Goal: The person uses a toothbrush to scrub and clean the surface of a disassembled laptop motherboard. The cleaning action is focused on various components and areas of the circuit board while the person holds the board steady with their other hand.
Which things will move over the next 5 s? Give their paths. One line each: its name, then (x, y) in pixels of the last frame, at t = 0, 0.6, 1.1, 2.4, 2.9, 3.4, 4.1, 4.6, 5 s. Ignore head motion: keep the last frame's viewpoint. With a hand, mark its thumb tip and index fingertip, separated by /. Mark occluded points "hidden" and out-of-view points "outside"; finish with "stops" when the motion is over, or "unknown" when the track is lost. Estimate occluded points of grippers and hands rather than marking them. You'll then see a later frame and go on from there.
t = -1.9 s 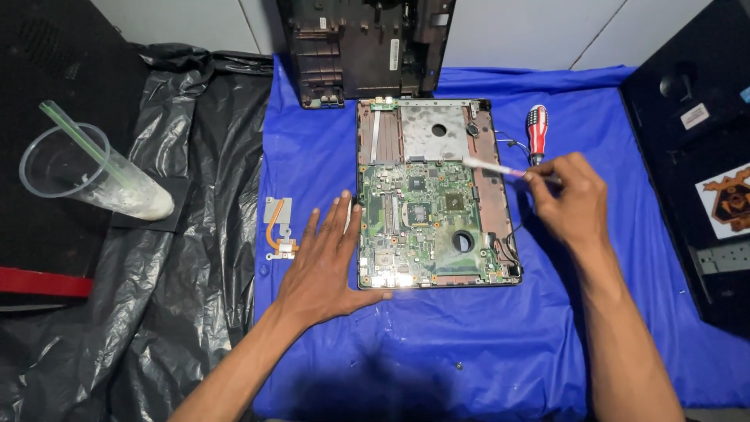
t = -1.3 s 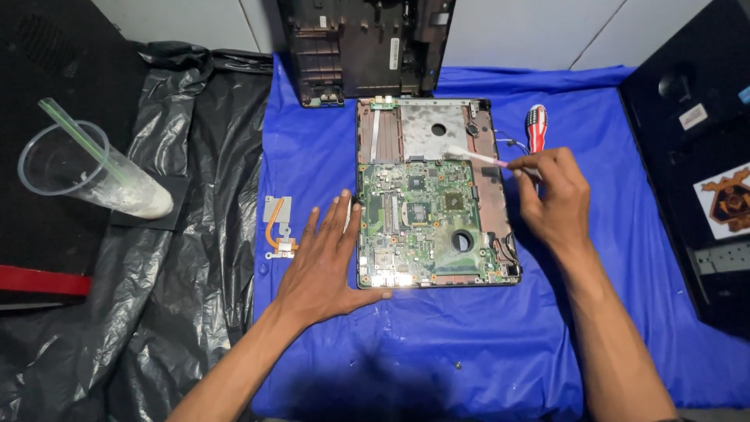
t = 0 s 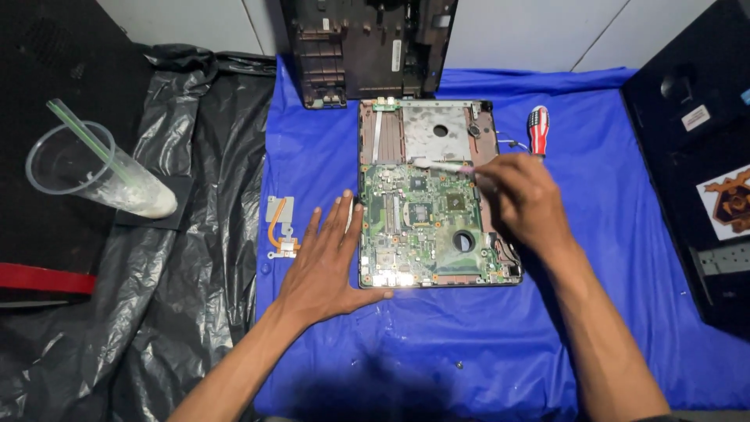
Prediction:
white and pink toothbrush: (464, 170) (436, 173) (488, 172) (535, 187) (532, 184) (505, 187) (496, 181) (466, 175) (462, 172)
right hand: (490, 181)/(475, 173) (466, 185)/(446, 177) (526, 182)/(499, 173) (563, 184)/(555, 181) (560, 184)/(551, 178) (526, 185)/(522, 182) (519, 182)/(513, 177) (499, 194)/(481, 181) (494, 188)/(476, 182)

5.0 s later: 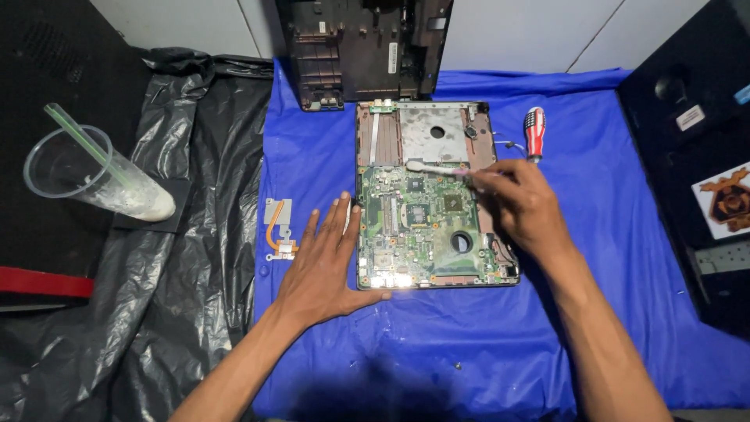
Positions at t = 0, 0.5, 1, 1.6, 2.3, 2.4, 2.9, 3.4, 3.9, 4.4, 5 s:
white and pink toothbrush: (458, 172) (495, 173) (499, 190) (478, 183) (468, 245) (468, 246) (480, 244) (527, 339) (507, 324) (501, 325) (443, 324)
left hand: (393, 299)/(359, 206) (393, 301)/(360, 206) (394, 299)/(360, 206) (393, 298)/(359, 206) (393, 300)/(360, 208) (391, 297)/(359, 207) (389, 299)/(359, 210) (389, 305)/(360, 210) (373, 285)/(357, 209) (362, 260)/(348, 205) (370, 175)/(369, 157)
right hand: (490, 188)/(473, 182) (531, 183)/(508, 172) (536, 189)/(519, 187) (509, 191)/(493, 184) (468, 292)/(470, 244) (455, 290)/(468, 247) (480, 288)/(479, 249) (533, 372)/(537, 333) (506, 358)/(511, 325) (496, 365)/(504, 324) (446, 367)/(443, 324)

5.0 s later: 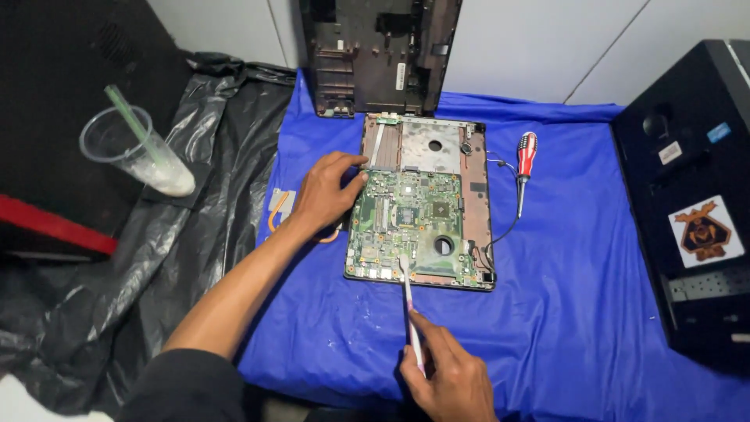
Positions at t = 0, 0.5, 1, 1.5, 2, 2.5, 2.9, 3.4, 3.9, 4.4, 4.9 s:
white and pink toothbrush: (411, 312) (385, 245) (375, 244) (370, 248) (413, 187) (447, 173) (438, 170) (408, 174) (453, 169) (446, 172) (450, 167)
left hand: (364, 175)/(365, 160) (358, 170)/(357, 168) (356, 160)/(353, 165) stops
right hand: (410, 351)/(411, 311) (386, 281)/(386, 244) (372, 282)/(377, 248) (364, 295)/(368, 254) (450, 206)/(432, 187) (476, 175)/(470, 170) (453, 174)/(454, 170) (438, 190)/(422, 179) (482, 177)/(470, 167) (460, 174)/(460, 169) (468, 173)/(466, 168)

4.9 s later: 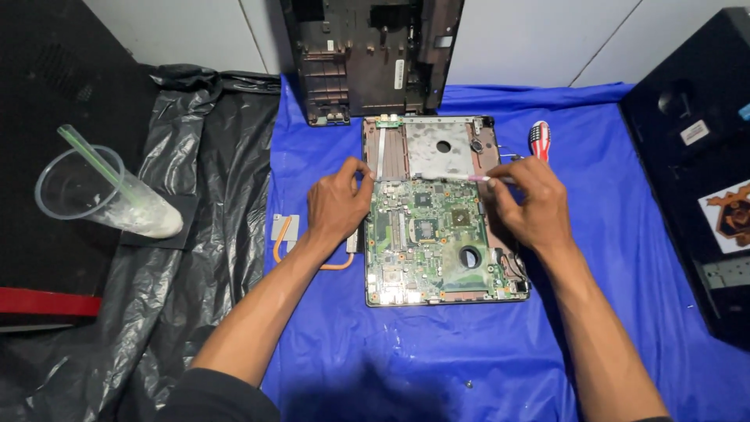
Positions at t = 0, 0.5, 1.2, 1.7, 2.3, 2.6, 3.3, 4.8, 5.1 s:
white and pink toothbrush: (471, 177) (473, 178) (495, 184) (499, 191) (491, 198) (498, 192) (520, 183) (464, 181) (452, 183)
right hand: (492, 182)/(490, 177) (492, 183)/(491, 176) (511, 187)/(510, 179) (514, 195)/(515, 188) (507, 201)/(508, 196) (515, 195)/(517, 187) (526, 184)/(538, 181) (477, 188)/(476, 184) (473, 194)/(466, 187)

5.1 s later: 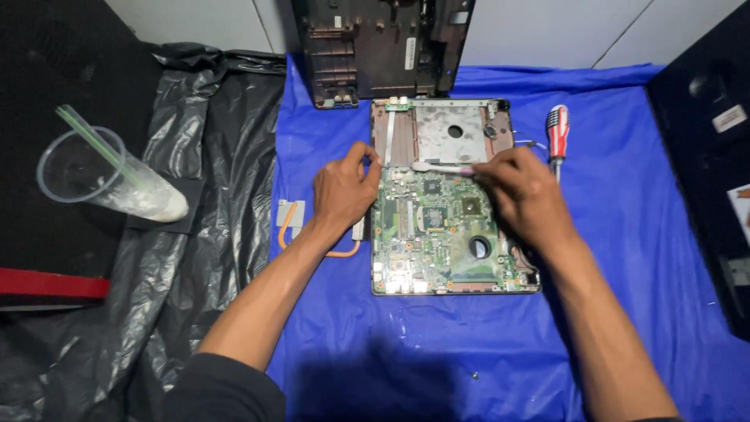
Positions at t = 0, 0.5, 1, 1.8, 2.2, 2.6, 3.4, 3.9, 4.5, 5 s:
white and pink toothbrush: (463, 170) (442, 172) (437, 171) (434, 183) (425, 204) (428, 224) (429, 243) (444, 247) (433, 259) (434, 259)
left hand: (378, 167)/(373, 164) (377, 167)/(374, 165) (363, 161)/(369, 160) (363, 168)/(369, 165) stops
right hand: (485, 181)/(478, 174) (468, 188)/(449, 175) (467, 185)/(444, 171) (464, 194)/(443, 186) (456, 205)/(433, 201) (451, 221)/(438, 222) (442, 238)/(435, 238) (453, 241)/(447, 242) (439, 250)/(445, 251) (450, 238)/(455, 245)

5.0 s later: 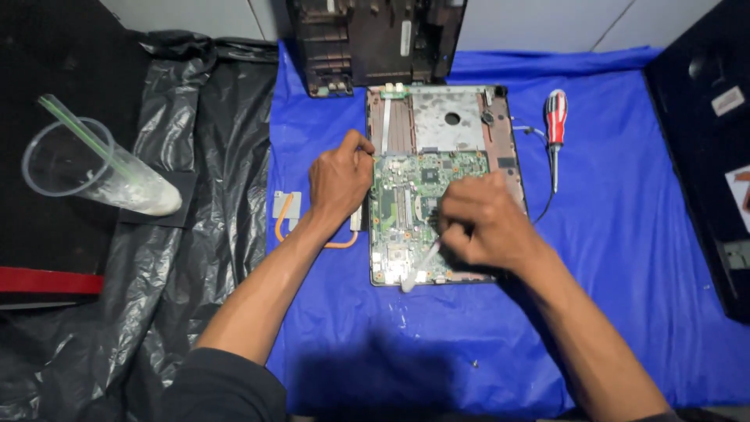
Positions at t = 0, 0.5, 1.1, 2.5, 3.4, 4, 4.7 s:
white and pink toothbrush: (435, 247) (434, 249) (442, 233) (443, 215) (433, 183) (433, 183) (436, 161)
right hand: (450, 226)/(455, 233) (446, 220)/(452, 226) (459, 208)/(464, 210) (450, 205)/(469, 201) (449, 185)/(446, 183) (450, 188)/(444, 183) (459, 173)/(444, 169)

